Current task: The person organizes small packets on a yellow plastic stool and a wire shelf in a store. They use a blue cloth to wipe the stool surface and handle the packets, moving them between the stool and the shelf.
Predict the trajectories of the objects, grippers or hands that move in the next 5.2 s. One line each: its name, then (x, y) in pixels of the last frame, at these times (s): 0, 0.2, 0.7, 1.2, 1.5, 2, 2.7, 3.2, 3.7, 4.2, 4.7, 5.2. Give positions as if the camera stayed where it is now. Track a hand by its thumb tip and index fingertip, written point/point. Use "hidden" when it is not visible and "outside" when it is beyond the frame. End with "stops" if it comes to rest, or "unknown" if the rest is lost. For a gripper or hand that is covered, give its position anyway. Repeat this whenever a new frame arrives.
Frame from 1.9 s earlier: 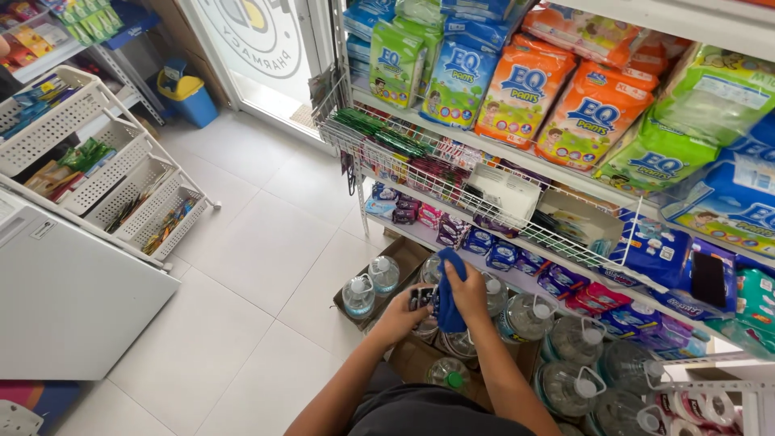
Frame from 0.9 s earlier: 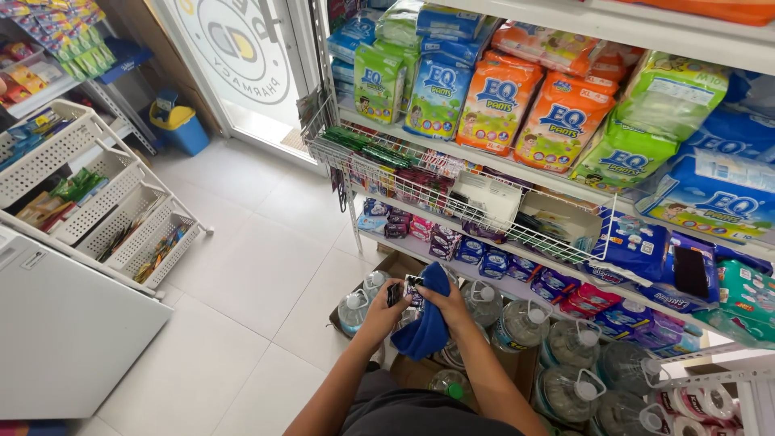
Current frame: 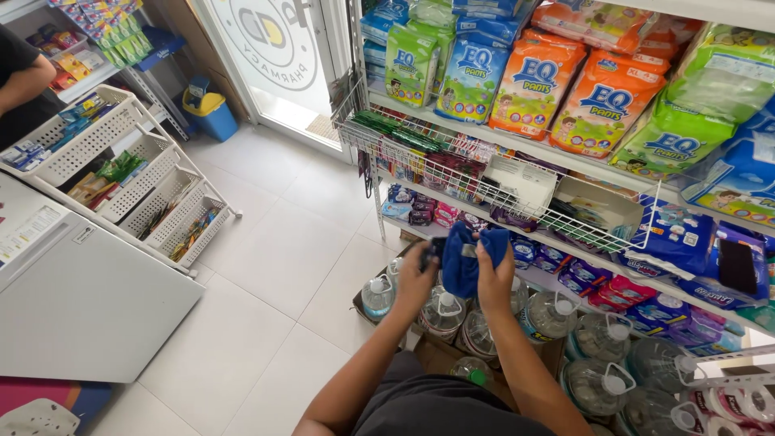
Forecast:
blue cloth: (465, 259) (458, 255) (442, 270) (410, 293) (402, 313) (411, 257) (399, 272) (385, 326) (394, 323) (267, 346) (268, 393) (370, 396)
bunch of small black packets: (429, 256) (447, 287) (422, 298) (367, 292) (369, 294) (365, 303) (380, 302) (367, 315) (318, 363) (238, 397) (242, 401) (316, 427)
single small black packet: hidden hidden hidden (379, 275) (381, 277) (367, 279) (351, 355) stops
left hand: (440, 263)/(435, 247) (462, 284)/(466, 262) (434, 295)/(436, 285) (374, 287)/(366, 277) (378, 289)/(371, 280) (377, 306)/(366, 289) (392, 297)/(396, 293) (383, 310)/(384, 300) (331, 362)/(335, 352) (238, 366)/(255, 374) (259, 395)/(265, 387) (326, 424)/(322, 418)
right hand: (479, 245)/(480, 236) (449, 257)/(456, 252) (443, 250)/(438, 265) (414, 259)/(405, 274) (403, 254)/(395, 267) (427, 237)/(455, 227) (412, 244)/(431, 235) (386, 307)/(389, 285) (402, 305)/(409, 289) (278, 330)/(302, 311) (252, 373)/(260, 361) (364, 377)/(363, 375)

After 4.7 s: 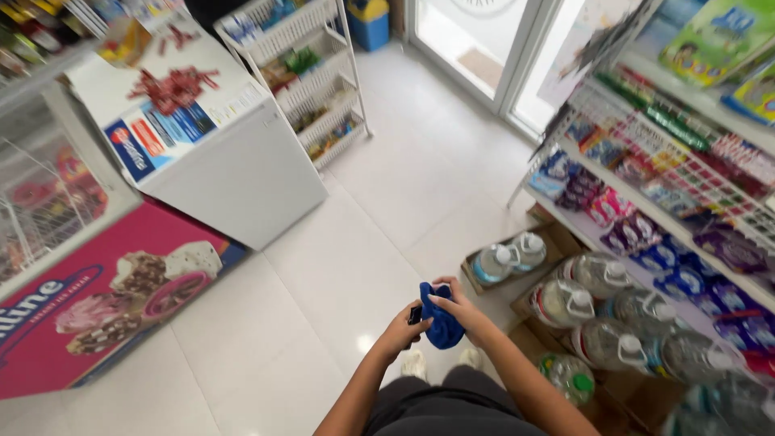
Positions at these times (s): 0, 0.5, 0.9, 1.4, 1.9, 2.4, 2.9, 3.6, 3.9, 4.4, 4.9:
blue cloth: (441, 319) (483, 345) (462, 321) (449, 308) (423, 341) (415, 301) (419, 281) (472, 297) (557, 307) (743, 337) outside
bunch of small black packets: (414, 316) (425, 351) (409, 354) (370, 373) (392, 340) (387, 312) (396, 280) (431, 275) (525, 281) (714, 276) outside
single small black packet: (442, 294) (442, 294) (442, 294) (454, 296) (411, 339) (396, 315) hidden hidden hidden hidden hidden
left hand: (434, 317)/(434, 311) (435, 351)/(431, 345) (417, 353)/(415, 348) (376, 367)/(376, 367) (397, 334)/(395, 332) (386, 306)/(389, 302) (399, 266)/(412, 266) (435, 278)/(430, 265) (536, 282)/(537, 273) (746, 295)/(742, 281) outside
right hand: (432, 296)/(435, 286) (481, 326)/(480, 324) (461, 303)/(457, 289) (447, 293)/(454, 290) (411, 327)/(411, 325) (400, 275)/(399, 270) (400, 276)/(407, 257) (456, 280)/(459, 261) (543, 286)/(553, 267) (721, 319)/(747, 296) outside

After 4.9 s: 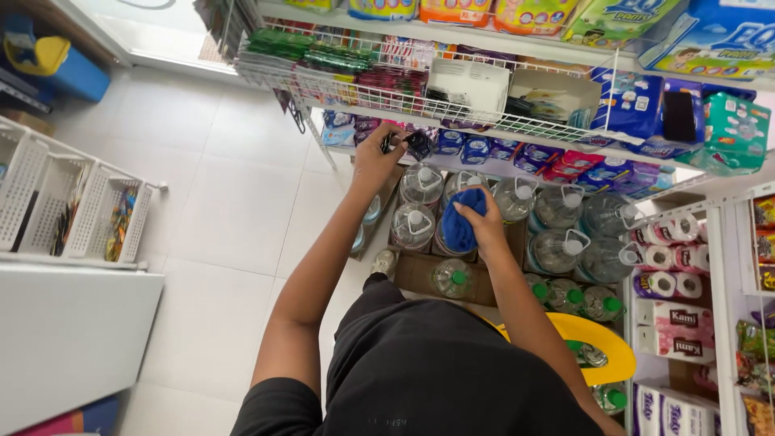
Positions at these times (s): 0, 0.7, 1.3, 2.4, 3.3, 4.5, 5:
blue cloth: (461, 219) (456, 189) (464, 184) (474, 159) (418, 289) outside outside
bunch of small black packets: (402, 143) (473, 89) hidden hidden hidden hidden hidden
bunch of small black packets: hidden hidden (471, 111) (423, 143) (377, 287) outside outside
left hand: (407, 147)/(406, 136) (461, 93)/(479, 84) (468, 113)/(474, 109) (426, 138)/(440, 119) (382, 283)/(369, 264) outside outside
right hand: (451, 204)/(462, 188) (452, 172)/(466, 163) (462, 166)/(476, 161) (474, 136)/(504, 124) (413, 269)/(423, 261) outside/(291, 435) outside

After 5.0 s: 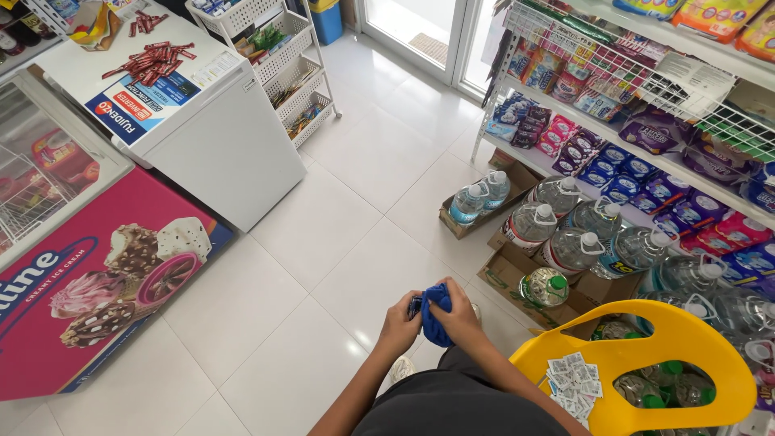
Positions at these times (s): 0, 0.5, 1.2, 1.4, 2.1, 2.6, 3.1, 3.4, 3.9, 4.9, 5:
blue cloth: (436, 316) (454, 315) (459, 314) (472, 309) (456, 314) (460, 315) (472, 304) (452, 307) (439, 299) (458, 227) (463, 228)
bunch of small black packets: (414, 306) (422, 310) (436, 306) (433, 304) (433, 313) (436, 311) (412, 296) (419, 297) (411, 293) (432, 243) (448, 243)
left hand: (425, 312)/(428, 298) (420, 317)/(421, 304) (442, 321)/(449, 298) (432, 316)/(437, 291) (452, 318)/(451, 301) (452, 318)/(454, 300) (411, 301)/(410, 290) (419, 301)/(418, 291) (423, 291)/(419, 281) (438, 244)/(436, 237) (455, 239)/(455, 234)
right hand: (428, 304)/(435, 288) (448, 309)/(449, 293) (458, 306)/(454, 287) (471, 297)/(471, 281) (445, 294)/(453, 284) (454, 291)/(463, 282) (471, 278)/(475, 275) (443, 287)/(449, 275) (417, 284)/(421, 272) (449, 210)/(448, 203) (448, 218)/(446, 209)

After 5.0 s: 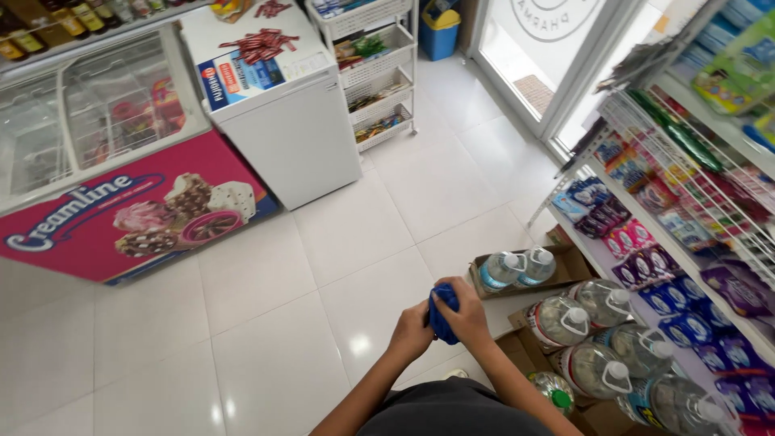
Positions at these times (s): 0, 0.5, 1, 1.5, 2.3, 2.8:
blue cloth: (442, 314) (497, 313) (530, 343) (621, 329) outside outside
bunch of small black packets: (427, 317) (470, 315) (517, 312) (582, 297) (631, 260) (664, 251)
left hand: (436, 317)/(439, 310) (470, 314)/(475, 305) (520, 319)/(523, 312) (581, 298)/(589, 289) (650, 252)/(649, 261) (673, 249)/(685, 247)
right hand: (432, 296)/(435, 287) (496, 285)/(498, 285) (526, 321)/(528, 315) (616, 310)/(626, 300) outside outside

